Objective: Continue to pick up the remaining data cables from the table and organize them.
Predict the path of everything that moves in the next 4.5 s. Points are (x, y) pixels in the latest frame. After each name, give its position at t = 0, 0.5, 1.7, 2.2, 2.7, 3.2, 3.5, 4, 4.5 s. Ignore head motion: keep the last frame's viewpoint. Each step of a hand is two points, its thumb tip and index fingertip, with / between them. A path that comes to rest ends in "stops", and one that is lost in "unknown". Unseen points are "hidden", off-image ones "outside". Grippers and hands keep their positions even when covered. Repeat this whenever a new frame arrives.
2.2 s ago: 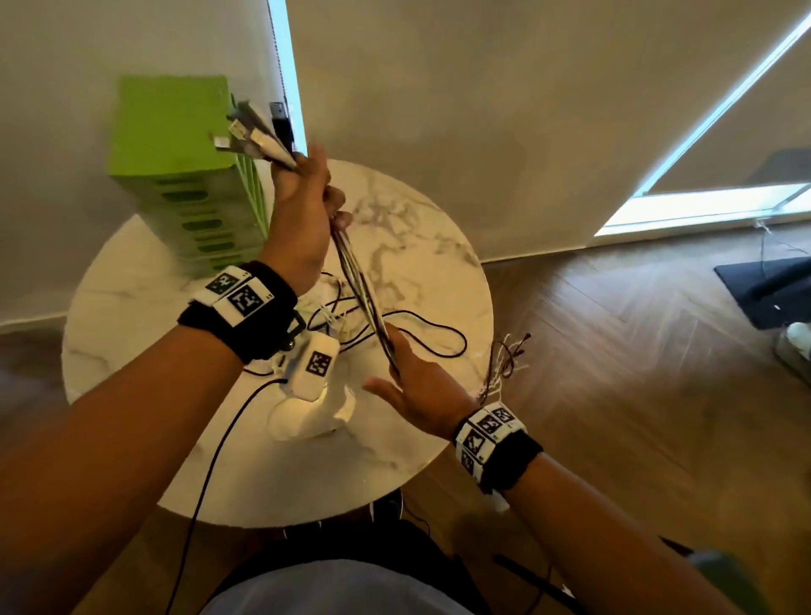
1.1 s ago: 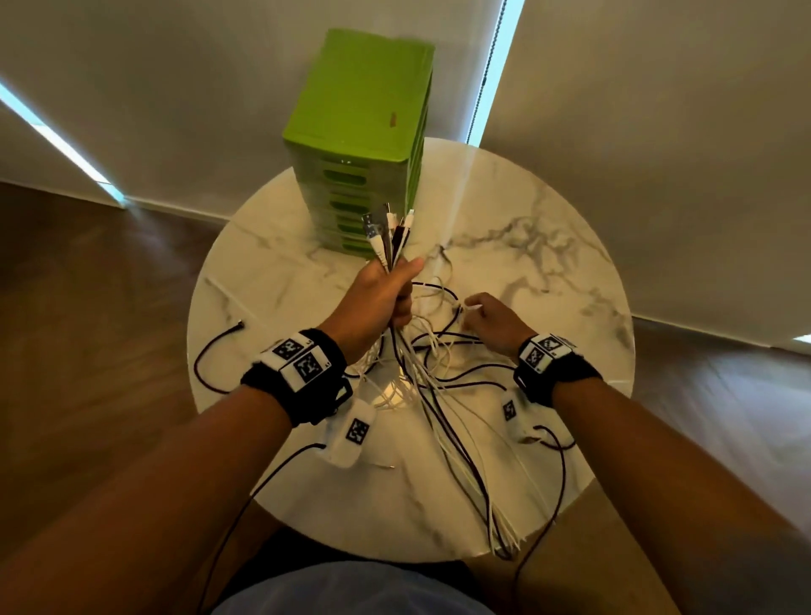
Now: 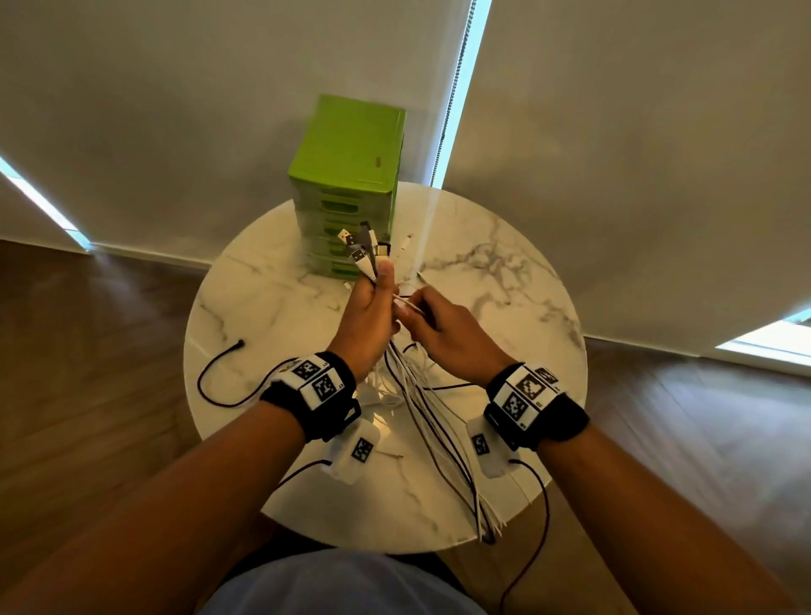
bundle of data cables: (408, 383) (356, 354) (329, 362) (300, 387) (342, 396) (277, 377) (309, 389) (337, 398) (315, 389)
white data cable: (413, 308) (390, 329) (375, 317) (369, 284) (360, 313) (367, 298) (370, 289) (392, 322) (368, 299)
black data cable: (437, 387) (437, 387) (437, 387) (389, 335) (397, 382) (381, 308) (407, 335) (431, 365) (410, 347)
left hand: (386, 261)/(399, 289) (290, 205)/(311, 242) (301, 218)/(309, 257) (294, 251)/(304, 271) (357, 271)/(355, 293) (253, 226)/(252, 254) (317, 255)/(325, 248) (382, 274)/(392, 273) (331, 268)/(339, 283)
right hand: (401, 307)/(408, 319) (405, 340)/(418, 370) (392, 327)/(407, 350) (390, 285)/(407, 317) (350, 320)/(364, 349) (410, 308)/(411, 328) (396, 280)/(396, 294) (375, 304)/(378, 324) (390, 313)/(385, 304)

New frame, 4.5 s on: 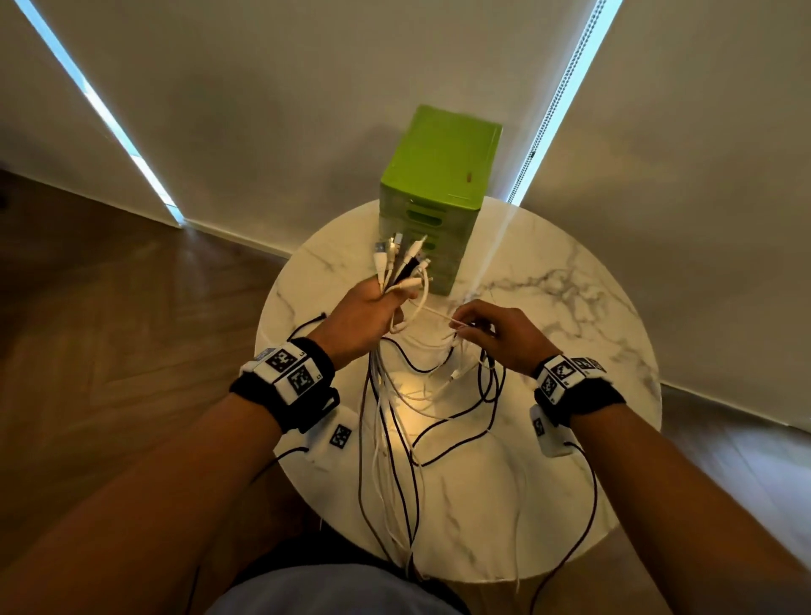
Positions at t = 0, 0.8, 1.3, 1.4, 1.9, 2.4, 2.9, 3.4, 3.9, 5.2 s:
bundle of data cables: (384, 399) (413, 411) (402, 401) (409, 402) (393, 360) (406, 387) (503, 424) (593, 566) (622, 573) (642, 539)
white data cable: (444, 316) (453, 329) (438, 328) (446, 332) (439, 331) (449, 314) (628, 373) (700, 565) (724, 581) (768, 580)
black data cable: (484, 374) (462, 401) (451, 392) (461, 406) (500, 398) (497, 399) (591, 463) stops
left hand: (416, 282)/(422, 299) (449, 283)/(460, 289) (439, 281)/(455, 276) (449, 285)/(463, 277) (411, 233)/(425, 241) (456, 270)/(470, 270) (587, 311)/(599, 317) (719, 480)/(716, 495) (740, 485)/(722, 499) (723, 428)/(727, 459)
right hand: (461, 331)/(456, 321) (440, 377)/(454, 355) (434, 348)/(438, 332) (412, 351)/(415, 348) (492, 371)/(491, 359) (448, 316)/(446, 310) (627, 399)/(623, 408) (680, 573)/(691, 539) (674, 595)/(709, 538) (765, 582)/(737, 596)

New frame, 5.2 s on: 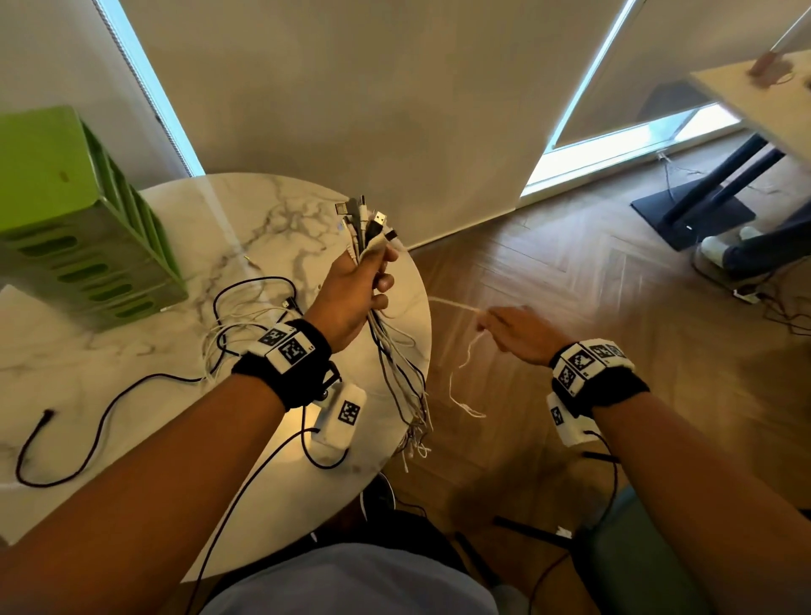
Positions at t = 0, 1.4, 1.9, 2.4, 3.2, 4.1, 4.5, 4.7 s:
bundle of data cables: (393, 353) (424, 335) (439, 324) (453, 339) (533, 289) (340, 313) (251, 322) (251, 334)
white data cable: (471, 311) (445, 400) hidden hidden hidden hidden hidden hidden
left hand: (379, 241)/(394, 259) (434, 255)/(424, 276) (472, 259)/(425, 221) (487, 265)/(501, 255) (535, 351)/(512, 364) (292, 208)/(288, 253) (189, 223)/(175, 240) (183, 243)/(178, 259)
right hand: (483, 312)/(483, 333) (403, 356)/(409, 306) (444, 286)/(430, 293) (435, 305)/(446, 319) (529, 240)/(541, 230) (369, 360)/(398, 358) (294, 403)/(312, 363) (295, 326)/(311, 351)

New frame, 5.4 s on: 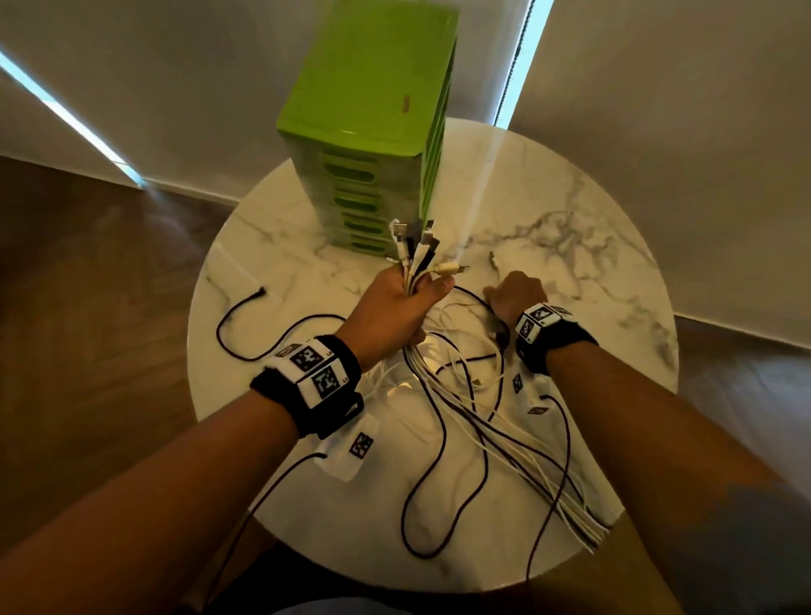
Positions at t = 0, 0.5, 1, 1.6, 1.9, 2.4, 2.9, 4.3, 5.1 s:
bundle of data cables: (444, 393) (444, 407) (442, 414) (436, 421) (430, 451) (394, 386) (411, 427) (416, 443) (362, 410)
white data cable: (494, 285) (498, 282) (502, 267) (468, 340) (440, 348) (462, 362) (458, 343) (432, 326) (432, 334)
black data cable: (463, 368) (463, 368) (463, 368) (463, 368) (463, 368) (463, 368) (477, 370) (437, 403) (437, 403)
left hand: (446, 275)/(427, 303) (456, 293)/(462, 311) (442, 301)/(415, 318) (446, 284)/(459, 289) (420, 303)/(441, 311) (293, 214)/(329, 225) (397, 247)/(435, 304) (436, 256)/(437, 301) (339, 211)/(351, 251)
right hand: (485, 288)/(504, 296) (492, 287)/(511, 287) (511, 267)/(520, 264) (447, 315)/(439, 303) (429, 340)/(448, 322) (485, 364)/(491, 381) (487, 228)/(491, 286) (427, 308)/(419, 330) (463, 364)/(488, 387)

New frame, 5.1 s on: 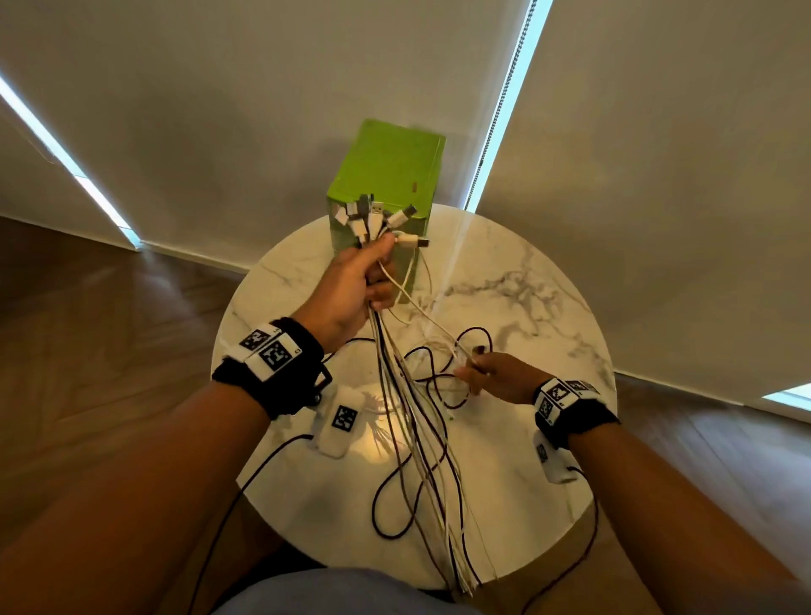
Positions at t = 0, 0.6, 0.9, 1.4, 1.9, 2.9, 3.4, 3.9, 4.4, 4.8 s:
bundle of data cables: (397, 374) (403, 384) (454, 396) (548, 480) (547, 514) (545, 465) (596, 513) (652, 529) (713, 566) (761, 565)
white data cable: (441, 330) (474, 326) (522, 358) (620, 458) (616, 555) (626, 532) hidden hidden hidden hidden
left hand: (389, 240)/(397, 263) (405, 254)/(426, 258) (481, 272)/(491, 282) (631, 368)/(642, 381) (624, 403)/(626, 431) (591, 337)/(587, 368) (695, 437)/(691, 453) (725, 512)/(764, 441) (729, 590)/(752, 459) (727, 554)/(711, 520)
right hand: (456, 369)/(475, 390) (480, 334)/(481, 343) (520, 408)/(513, 384) (630, 465)/(615, 477) (624, 582)/(622, 556) (598, 599)/(592, 585) (605, 451)/(605, 419) (636, 483)/(631, 505) (739, 527)/(723, 546) outside

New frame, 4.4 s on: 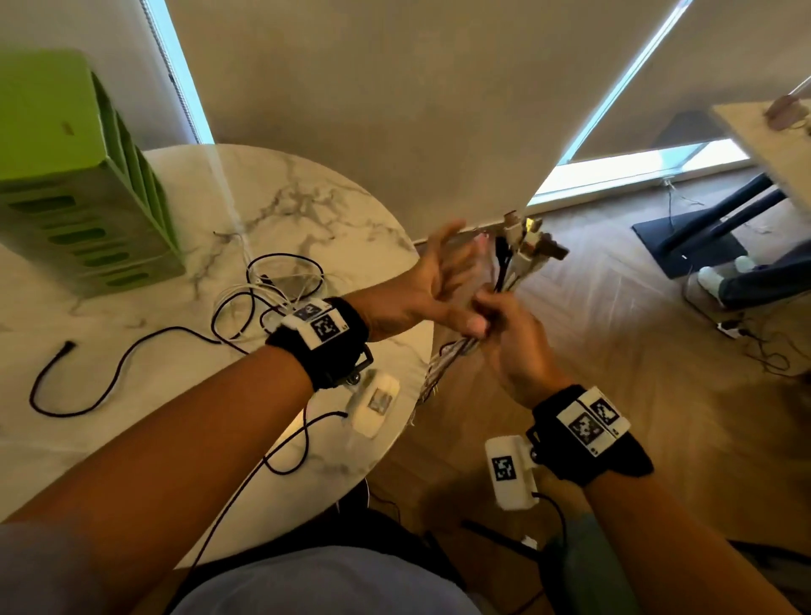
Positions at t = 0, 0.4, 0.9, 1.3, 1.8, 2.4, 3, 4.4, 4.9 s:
bundle of data cables: (475, 330) (506, 310) (507, 322) (452, 314) (376, 271) (265, 338) (252, 337) (240, 356) (234, 355)
white data cable: (281, 292) (281, 292) (281, 292) (281, 292) (281, 292) (281, 292) (252, 251) outside outside
left hand: (479, 338)/(476, 241) (501, 317)/(488, 302) (534, 272)/(542, 274) (494, 243)/(476, 284) (347, 164)/(327, 174) (214, 221)/(192, 231) (210, 238)/(197, 248) (179, 242)/(196, 245) (160, 246)/(167, 251)
right hand: (481, 293)/(472, 312) (558, 300)/(569, 310) (497, 320)/(493, 309) (410, 357)/(422, 365) (411, 342)/(422, 343) (315, 325)/(339, 364) (338, 291)/(324, 296) (188, 252)/(196, 269) (214, 317)/(227, 325)

